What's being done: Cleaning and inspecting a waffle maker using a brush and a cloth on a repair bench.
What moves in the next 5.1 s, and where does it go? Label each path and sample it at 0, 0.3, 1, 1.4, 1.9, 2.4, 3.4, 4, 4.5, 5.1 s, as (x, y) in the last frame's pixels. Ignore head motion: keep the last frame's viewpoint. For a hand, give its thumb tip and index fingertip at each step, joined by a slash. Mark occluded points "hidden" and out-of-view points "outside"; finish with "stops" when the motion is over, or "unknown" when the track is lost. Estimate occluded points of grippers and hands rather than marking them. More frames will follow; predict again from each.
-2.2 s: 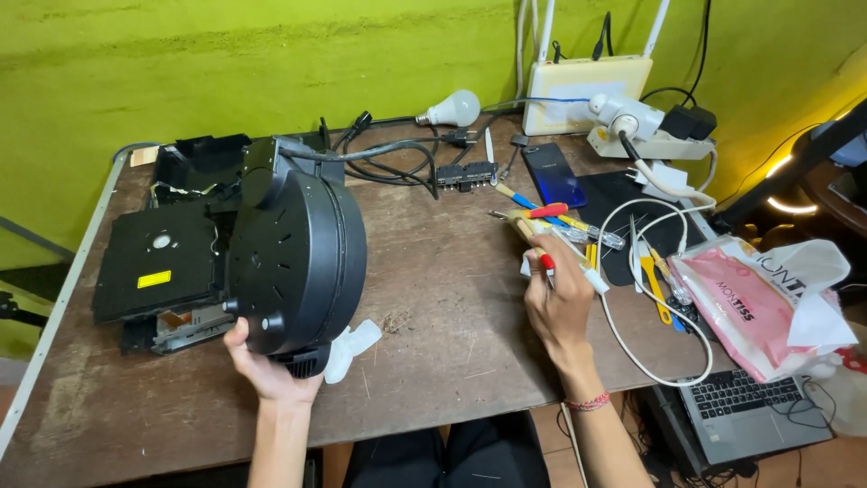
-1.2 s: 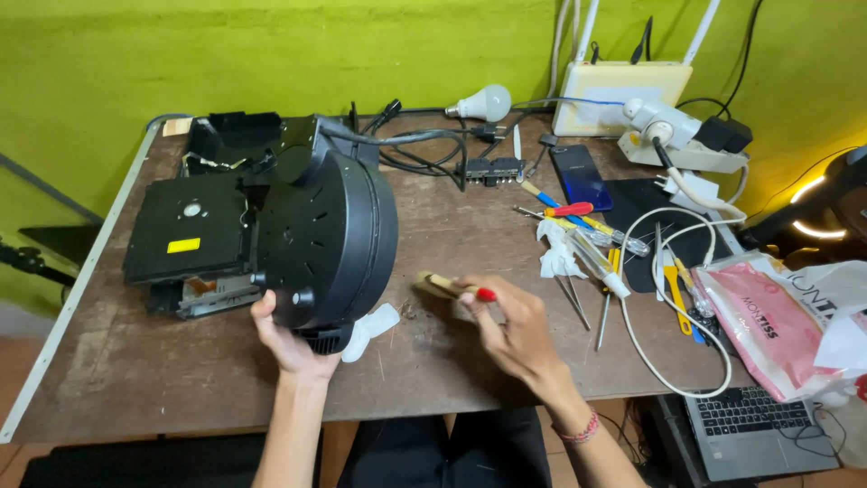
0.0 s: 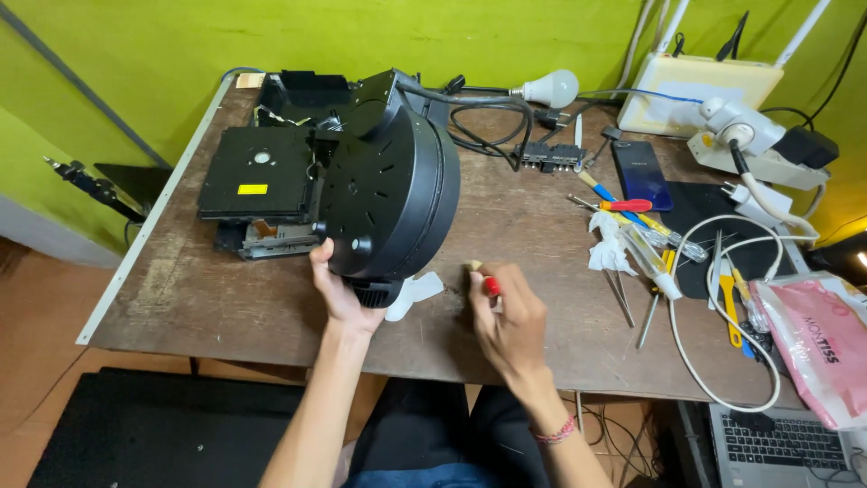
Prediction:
wide wooden paintbrush with red tip: (481, 277) (501, 262) (460, 304) (549, 350) (437, 307) (424, 343) (422, 320) (445, 327) (505, 303) (643, 260)
right hand: (477, 276)/(474, 279) (531, 255)/(517, 261) (479, 279)/(471, 294) (567, 320)/(562, 337) (459, 289)/(452, 303) (452, 324)/(441, 326) (409, 361)/(407, 350) (445, 366)/(440, 358) (495, 342)/(487, 335) (643, 293)/(629, 288)

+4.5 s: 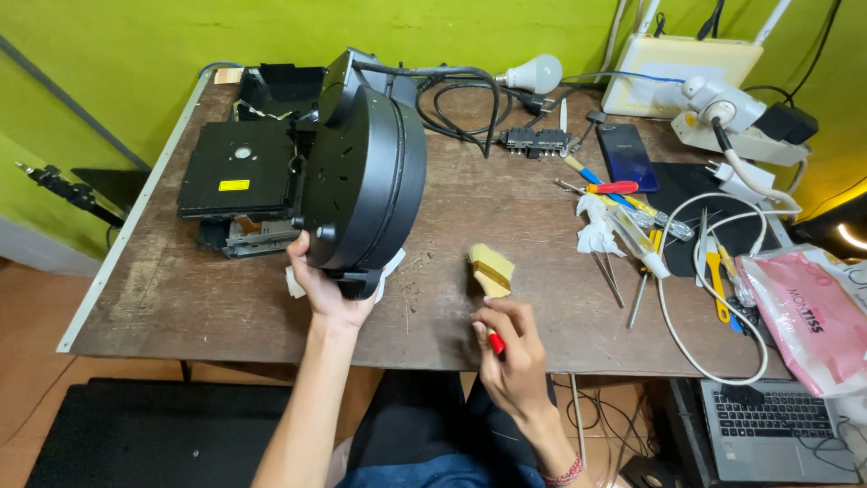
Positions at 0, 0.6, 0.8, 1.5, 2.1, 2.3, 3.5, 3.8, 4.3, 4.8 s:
wide wooden paintbrush with red tip: (493, 287) (628, 240) (621, 241) (621, 249) stops
small black controller port module: (534, 141) (534, 141) (534, 141) (534, 141) (516, 152) (522, 145) (513, 131) stops
right hand: (484, 325)/(476, 319) (628, 271)/(615, 267) (623, 279)/(616, 264) (505, 201)/(543, 177) (465, 211)/(501, 177) (480, 187)/(517, 163) (424, 182)/(436, 144) (412, 217)/(409, 193) (483, 188)/(512, 163) (433, 266)/(441, 219)

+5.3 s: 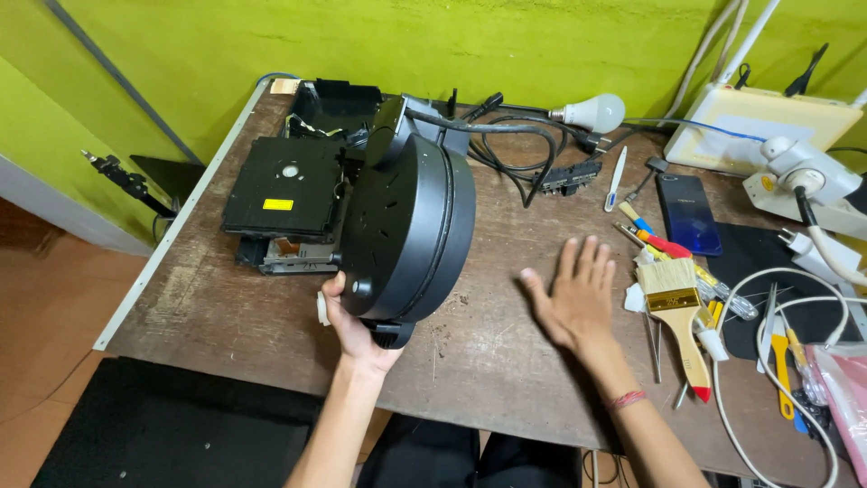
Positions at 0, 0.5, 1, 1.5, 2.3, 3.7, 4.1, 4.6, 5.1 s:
round black and silver waffle maker: (408, 224) (402, 214) (402, 215) (408, 220) (418, 229) (502, 193) (514, 238) (535, 256) (545, 245)
left hand: (342, 262)/(385, 245) (344, 267)/(383, 243) (346, 268)/(382, 243) (346, 264)/(384, 241) (350, 275)/(391, 250) (506, 298)/(449, 236) (489, 327)/(475, 248) (519, 347)/(538, 266) (538, 274)/(566, 264)
right hand: (519, 270)/(571, 244) (455, 313)/(486, 269) (432, 338)/(482, 290) (504, 256)/(546, 225) (483, 227)/(494, 191) (608, 197)/(603, 195) (604, 196)/(594, 138) (622, 133)/(582, 119) (588, 127)/(570, 90)

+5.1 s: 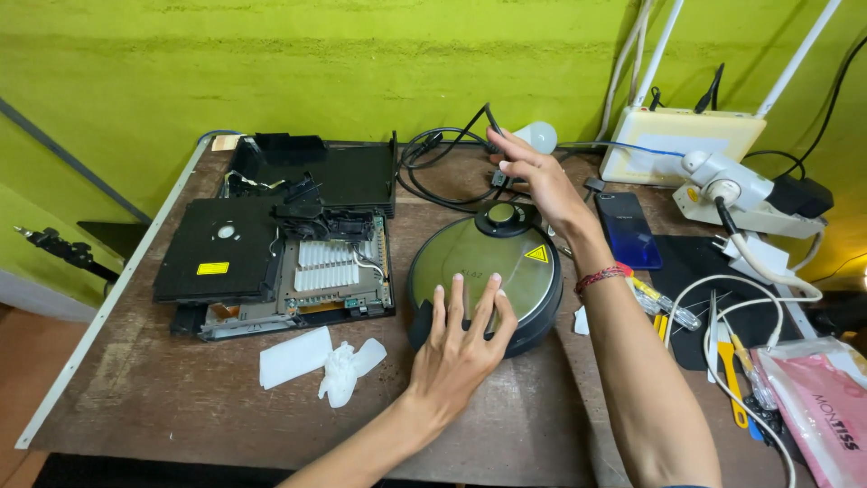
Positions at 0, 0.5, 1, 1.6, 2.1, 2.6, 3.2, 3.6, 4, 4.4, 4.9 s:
wide wooden paintbrush with red tip: (629, 326) (629, 326) (629, 326) (629, 326) (623, 293) (631, 322) (668, 304) (683, 317) stops
crumpled white tissue: (581, 321) (581, 321) (581, 321) (581, 321) (581, 321) (581, 321) (581, 321) (583, 303) (571, 253) (491, 306) (472, 267)
left hand: (476, 313)/(500, 301) (502, 328)/(520, 317) (482, 380)/(519, 315) (509, 358)/(494, 300) (522, 358)/(505, 310) (519, 358)/(505, 312) (522, 357)/(508, 310) (522, 355)/(508, 311) (501, 373)/(501, 346) (484, 370)/(492, 347) (482, 371)/(490, 351)
right hand: (505, 165)/(486, 131) (520, 194)/(500, 157) (538, 228)/(535, 207) (527, 237)/(538, 205) (599, 278)/(604, 253) (633, 305)/(639, 289) (674, 287)/(679, 267) (590, 305)/(593, 300) (575, 259)/(579, 241) (523, 317)/(479, 301) (483, 270)/(473, 264)

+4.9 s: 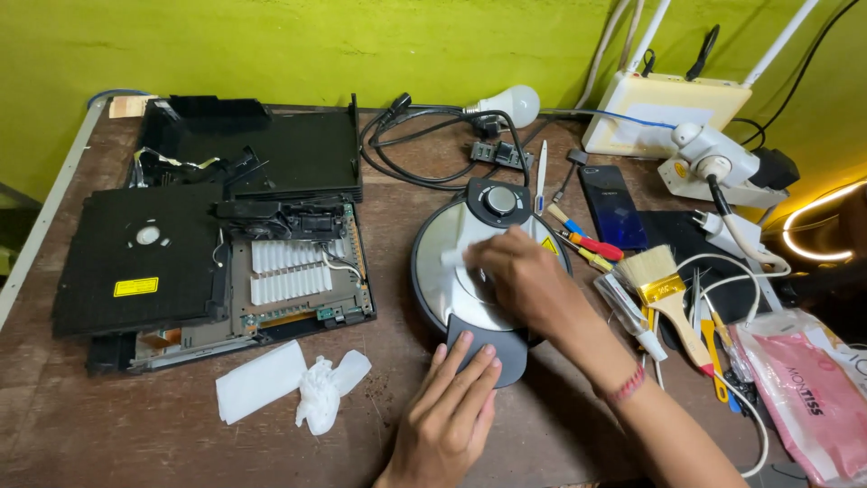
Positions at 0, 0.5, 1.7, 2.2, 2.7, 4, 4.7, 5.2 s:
round black and silver waffle maker: (490, 271) (487, 266) (482, 265) (474, 258) (479, 256) (487, 277) (495, 279) (496, 274)
crumpled white tissue: (458, 258) (438, 324) (454, 325) (460, 229) (448, 340) (492, 227) (459, 297) (522, 226)
left hand: (487, 386)/(498, 367) (478, 387)/(487, 381) (479, 384)/(492, 365) (477, 365)/(492, 357) (472, 370)/(492, 368) (484, 394)/(503, 365) stops
right hand: (478, 268)/(466, 261) (479, 331)/(437, 326) (475, 323)/(442, 324) (475, 219)/(447, 222) (449, 315)/(431, 311) (508, 236)/(506, 228) (498, 308)/(477, 295) (560, 236)/(540, 224)

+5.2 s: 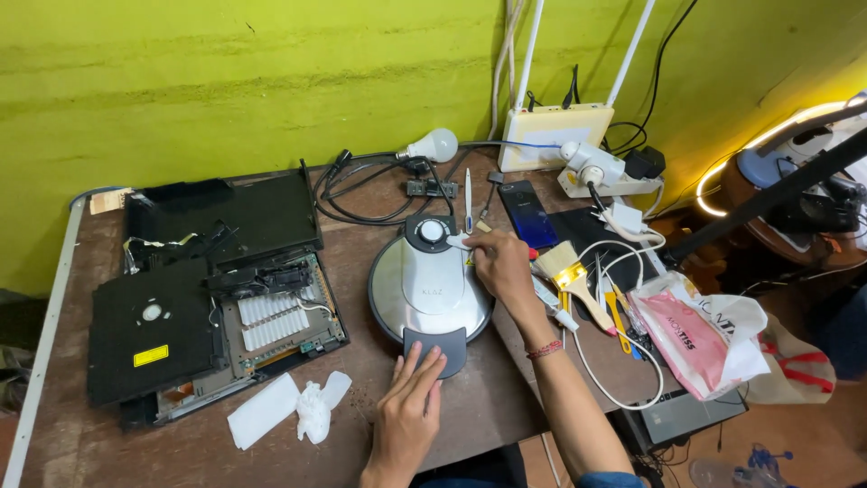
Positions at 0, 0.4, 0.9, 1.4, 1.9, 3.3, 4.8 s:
crumpled white tissue: (459, 241) (443, 323) (440, 289) (436, 291) (441, 291) (474, 236) (471, 371)
right hand: (480, 249)/(464, 243) (459, 334)/(444, 325) (468, 295)/(447, 291) (458, 298)/(444, 290) (459, 293)/(446, 285) (487, 244)/(477, 235) (476, 372)/(469, 368)

